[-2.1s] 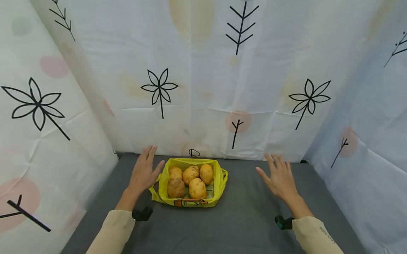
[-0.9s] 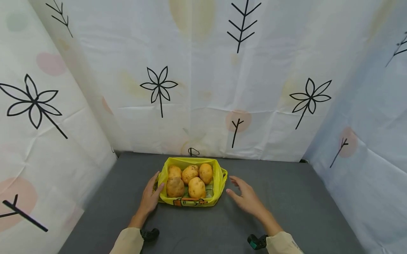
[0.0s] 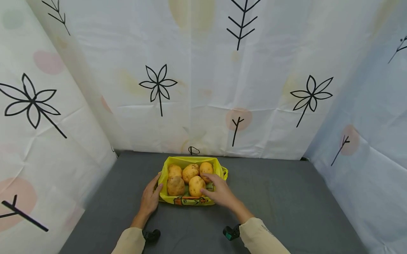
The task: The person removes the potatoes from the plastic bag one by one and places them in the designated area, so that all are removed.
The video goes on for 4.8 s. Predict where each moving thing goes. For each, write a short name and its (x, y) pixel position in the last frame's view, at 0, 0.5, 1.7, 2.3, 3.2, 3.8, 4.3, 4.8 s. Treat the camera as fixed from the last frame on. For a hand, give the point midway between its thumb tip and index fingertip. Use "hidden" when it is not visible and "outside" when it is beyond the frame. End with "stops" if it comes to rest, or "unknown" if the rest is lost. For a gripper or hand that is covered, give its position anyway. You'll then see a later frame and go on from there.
yellow potato: (197, 186) (197, 187) (223, 168) (239, 171) (239, 174) stops
right hand: (200, 183) (193, 186) (221, 167) (238, 168) (236, 171) (237, 165) (223, 164) (201, 174)

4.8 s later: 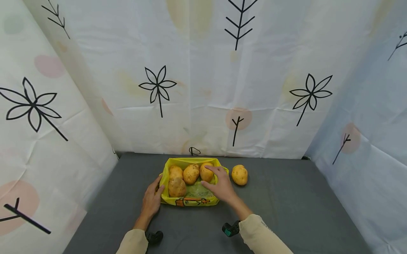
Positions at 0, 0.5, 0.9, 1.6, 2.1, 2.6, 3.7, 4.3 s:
brownish potato: (177, 188) (177, 188) (177, 188) (177, 188) (177, 187) (183, 184) (203, 175) (225, 168)
right hand: (202, 175) (184, 183) (178, 185) (173, 187) (173, 186) (180, 182) (201, 173) (224, 166)

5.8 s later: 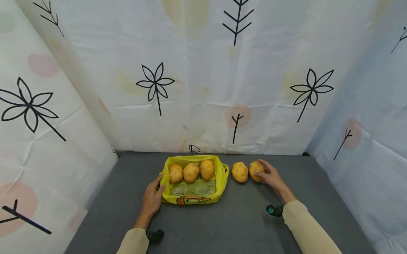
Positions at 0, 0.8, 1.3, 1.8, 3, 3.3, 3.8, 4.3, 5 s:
right hand: (257, 167) (255, 167) (257, 166) (256, 164) (220, 163) (212, 166) (207, 167) (205, 168) (202, 166)

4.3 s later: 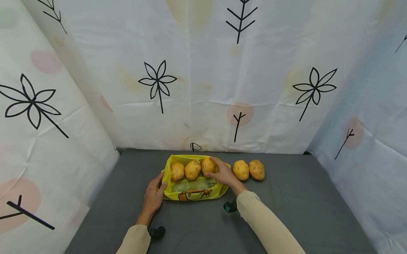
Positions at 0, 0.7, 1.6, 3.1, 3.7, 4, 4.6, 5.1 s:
oval golden potato: (209, 167) (208, 167) (209, 166) (236, 162) (250, 162) (258, 161) (273, 164) (274, 169)
right hand: (207, 166) (204, 164) (206, 165) (234, 161) (248, 161) (258, 159) (273, 160) (273, 165)

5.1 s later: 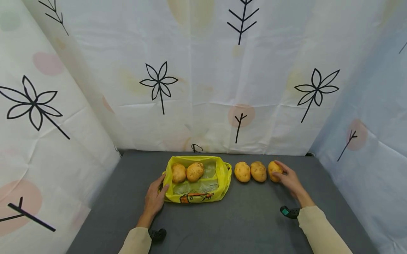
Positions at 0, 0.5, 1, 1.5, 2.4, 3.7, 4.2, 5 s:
right hand: (274, 167) (272, 167) (272, 167) (271, 166) (259, 158) (220, 164) (208, 163) (200, 164)

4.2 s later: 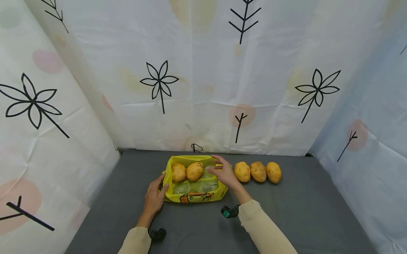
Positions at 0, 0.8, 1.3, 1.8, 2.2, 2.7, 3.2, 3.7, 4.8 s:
speckled yellow potato: (195, 171) (195, 171) (195, 171) (195, 171) (199, 171) (203, 170) (206, 170) (212, 170) (240, 167)
right hand: (208, 163) (200, 163) (195, 165) (192, 168) (196, 169) (200, 168) (203, 167) (210, 167) (239, 165)

